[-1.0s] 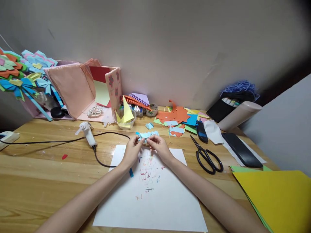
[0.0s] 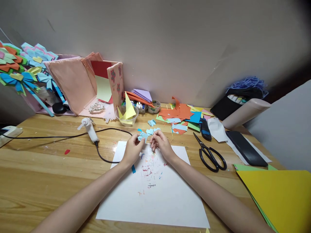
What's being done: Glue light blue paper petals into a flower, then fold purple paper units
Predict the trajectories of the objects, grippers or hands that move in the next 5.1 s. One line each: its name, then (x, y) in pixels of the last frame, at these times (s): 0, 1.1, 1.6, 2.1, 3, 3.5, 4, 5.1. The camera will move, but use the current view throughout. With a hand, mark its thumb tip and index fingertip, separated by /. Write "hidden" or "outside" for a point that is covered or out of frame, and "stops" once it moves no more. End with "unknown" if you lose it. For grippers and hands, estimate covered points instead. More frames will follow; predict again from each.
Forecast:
white hot glue gun: (90, 128) (90, 128) (90, 128) (90, 128) (98, 131) (101, 130) hidden (90, 144)
light blue folded paper petal: (144, 137) (146, 137) (146, 137) (71, 142) (84, 143) (88, 144) (87, 146) (63, 147)
left hand: (145, 138)/(145, 139) (146, 138)/(145, 144) (145, 138)/(143, 146) (70, 144)/(74, 151) (84, 144)/(89, 148) (88, 146)/(88, 150) (86, 145)/(87, 148) (63, 143)/(64, 147)
right hand: (153, 134)/(154, 138) (148, 140)/(150, 137) (151, 137)/(150, 138) (111, 142)/(113, 139) (89, 140)/(95, 137) (93, 142)/(95, 137) unknown

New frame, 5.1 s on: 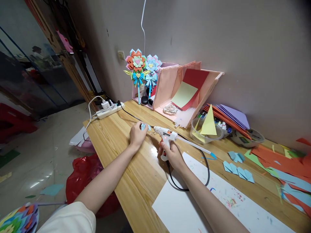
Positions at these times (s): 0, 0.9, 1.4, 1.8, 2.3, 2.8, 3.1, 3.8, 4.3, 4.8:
white hot glue gun: (166, 137) hidden hidden (165, 124) stops
light blue folded paper petal: (145, 127) (146, 127) (145, 126) (145, 126) (178, 149) (236, 170) (236, 170) (233, 175) (234, 171) (234, 169)
left hand: (147, 124)/(145, 127) (148, 124)/(146, 126) (146, 123)/(145, 125) (144, 122)/(145, 127) (179, 142)/(176, 149) (240, 169)/(231, 173) (244, 172)/(234, 176) (243, 175)/(236, 181) (248, 182)/(236, 179) (240, 176)/(229, 176)

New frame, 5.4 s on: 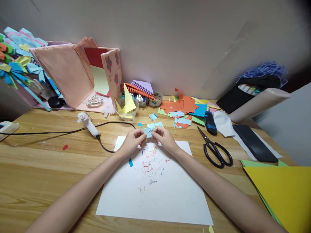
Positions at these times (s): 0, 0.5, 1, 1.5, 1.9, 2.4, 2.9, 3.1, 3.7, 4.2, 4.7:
light blue folded paper petal: (148, 133) (149, 132) (148, 136) (150, 132) (149, 132) (149, 133) (149, 134) (149, 133) (170, 120) (165, 121) (150, 131)
left hand: (148, 135)/(145, 140) (147, 134)/(146, 141) (147, 133)/(146, 137) (149, 133)/(147, 137) (149, 133)/(147, 137) (150, 134)/(148, 138) (150, 135)/(147, 139) (150, 134)/(147, 139) (147, 130)/(149, 134) (147, 131)/(149, 132) (148, 132)/(147, 138)
right hand: (151, 133)/(153, 136) (152, 130)/(154, 133) (150, 133)/(152, 136) (152, 131)/(154, 133) (152, 131)/(155, 134) (151, 131)/(155, 134) (151, 132)/(155, 135) (151, 132)/(154, 135) (172, 117)/(174, 119) (168, 118)/(169, 120) (158, 132)/(153, 127)

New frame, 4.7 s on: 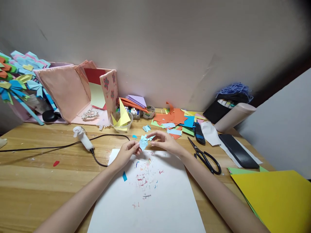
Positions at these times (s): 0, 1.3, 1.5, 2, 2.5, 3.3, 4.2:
light blue folded paper petal: (143, 143) (160, 135) stops
left hand: (141, 144)/(141, 150) (140, 142)/(143, 144) (141, 144)/(143, 144) (141, 147)/(140, 149) (141, 149)/(142, 149) (125, 135)/(126, 143) (144, 124)/(143, 120)
right hand: (151, 145)/(147, 139) (161, 129)/(158, 129) (149, 138)/(148, 139) (143, 147)/(143, 149) (142, 148)/(141, 150) (147, 141)/(145, 142) (149, 139)/(147, 141)

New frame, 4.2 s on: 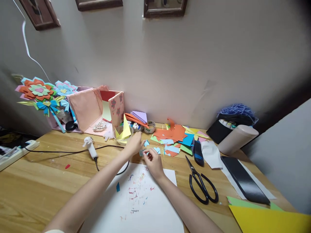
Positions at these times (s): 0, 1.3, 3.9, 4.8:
white hot glue gun: (91, 148) (91, 148) (92, 164) (85, 149)
light blue folded paper petal: (146, 143) (94, 162) (76, 163) (77, 162)
left hand: (143, 139)/(142, 135) (92, 162)/(93, 166) (73, 165)/(71, 171) (75, 165)/(74, 171)
right hand: (144, 154)/(143, 155) (96, 160)/(101, 156) (89, 173)/(86, 171) (83, 156)/(88, 153)

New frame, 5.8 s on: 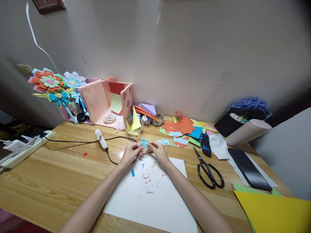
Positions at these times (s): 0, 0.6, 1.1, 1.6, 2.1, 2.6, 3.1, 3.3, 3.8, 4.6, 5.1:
white hot glue gun: (101, 138) (101, 138) (101, 138) (101, 138) (101, 138) (100, 138) (115, 141) (116, 142) (113, 146) stops
light blue folded paper petal: (144, 146) (144, 145) (144, 146) (143, 145) (119, 145) (76, 144) (93, 148) (95, 148) stops
left hand: (144, 147)/(142, 150) (144, 149)/(143, 152) (145, 150)/(143, 151) (142, 149)/(141, 151) (116, 148)/(115, 149) (75, 147)/(72, 149) (92, 147)/(89, 149) (93, 146)/(92, 147) (94, 147)/(95, 147) stops
right hand: (148, 144)/(147, 146) (146, 146)/(147, 148) (145, 147)/(148, 150) (145, 147)/(146, 150) (130, 151)/(130, 152) (99, 146)/(99, 143) (112, 150)/(112, 147) (113, 151)/(112, 150) (111, 155)/(110, 153) (112, 154)/(111, 152) (112, 154)/(111, 149)

